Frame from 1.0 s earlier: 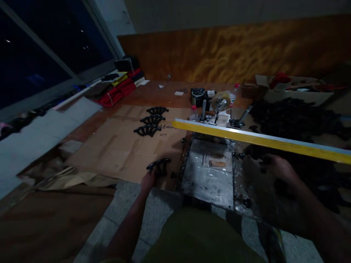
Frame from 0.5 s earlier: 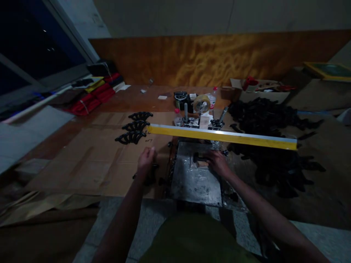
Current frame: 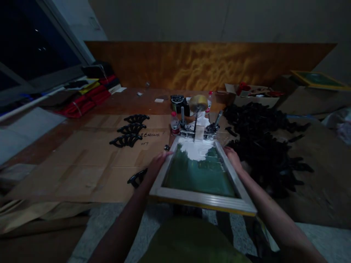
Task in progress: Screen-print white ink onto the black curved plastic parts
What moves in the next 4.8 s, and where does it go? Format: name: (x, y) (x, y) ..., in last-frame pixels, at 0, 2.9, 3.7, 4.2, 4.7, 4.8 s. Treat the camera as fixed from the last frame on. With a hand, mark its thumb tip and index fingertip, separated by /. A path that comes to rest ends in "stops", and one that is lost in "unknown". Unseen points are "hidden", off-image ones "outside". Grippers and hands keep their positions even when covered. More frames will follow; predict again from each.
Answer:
aluminium screen-printing frame with green mesh: (199, 172) (197, 141) (206, 148) (194, 177) stops
small ink-covered squeegee: (200, 131) (200, 131) (200, 131) (197, 139) (194, 159) (192, 161)
black curved plastic part: hidden (133, 181) (126, 183) stops
left hand: (165, 151)/(172, 154) (127, 186)/(126, 195) (159, 131)/(170, 139) (172, 168)/(171, 162) unknown

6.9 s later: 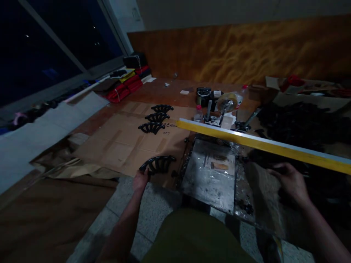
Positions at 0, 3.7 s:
aluminium screen-printing frame with green mesh: (241, 140) (212, 176)
small ink-covered squeegee: (224, 121) (218, 152)
left hand: (149, 168)/(147, 170) (191, 158)/(192, 153)

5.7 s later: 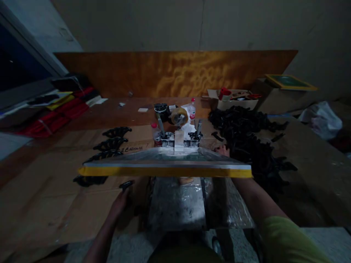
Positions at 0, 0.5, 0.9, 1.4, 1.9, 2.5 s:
aluminium screen-printing frame with green mesh: (173, 161) (173, 161) (173, 161) (173, 161) (171, 197) (174, 195)
small ink-covered squeegee: (179, 140) (179, 140) (179, 140) (179, 140) (179, 140) (175, 180)
black curved plastic part: (126, 187) (130, 193) (125, 202) stops
black curved plastic part: hidden (223, 168) (214, 170) (180, 174) hidden hidden
left hand: (129, 188)/(132, 192) (134, 192)/(133, 198) (126, 195)/(126, 201) (129, 168)/(135, 171) (139, 179)/(148, 178) (151, 189)/(153, 180)
right hand: (214, 153)/(216, 152) (223, 176)/(219, 173) (218, 168)/(218, 168) (182, 175)/(184, 167) unknown

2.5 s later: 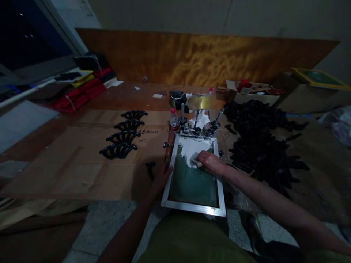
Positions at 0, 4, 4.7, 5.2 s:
aluminium screen-printing frame with green mesh: (194, 173) (199, 172) (209, 138) (209, 138)
small ink-covered squeegee: (196, 161) (199, 136) (205, 126) (205, 126)
left hand: (171, 166)/(171, 160) (167, 158)/(169, 155) (182, 169)/(186, 172) unknown
right hand: (203, 161)/(198, 161) (202, 136)/(200, 126) (191, 176)/(190, 172) (236, 167)/(237, 164)

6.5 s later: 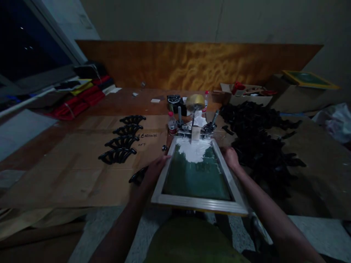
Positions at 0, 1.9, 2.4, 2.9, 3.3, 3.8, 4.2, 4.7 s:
aluminium screen-printing frame with green mesh: (197, 169) (205, 136) (205, 136) (205, 136) (205, 136) (196, 170) (192, 173) (192, 174)
small ink-covered squeegee: (196, 133) (196, 133) (196, 133) (196, 133) (196, 133) (196, 133) (194, 146) (190, 164)
black curved plastic part: hidden (194, 157) (162, 169) (132, 180) (128, 183) stops
black curved plastic part: hidden hidden (235, 158) (234, 163) (195, 159) hidden hidden hidden
left hand: (165, 156)/(170, 156) (178, 156)/(183, 159) unknown
right hand: (219, 148)/(218, 143) (197, 165)/(197, 162) (237, 164)/(235, 162) (236, 165)/(236, 162) (201, 164)/(196, 159) unknown

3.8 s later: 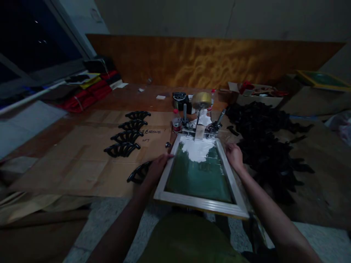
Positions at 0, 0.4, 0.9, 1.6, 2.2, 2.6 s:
aluminium screen-printing frame with green mesh: (199, 169) (195, 172) (195, 173) (213, 137) (209, 125) (209, 125)
small ink-covered squeegee: (200, 131) (200, 145) (195, 162) (203, 125) hidden hidden
black curved plastic part: hidden hidden hidden (200, 158) (162, 174) (123, 185)
left hand: (168, 153)/(173, 156) (174, 165)/(172, 160) (174, 166)/(172, 161) (165, 131)/(174, 134) (162, 172)/(167, 174) (130, 184)/(134, 187)

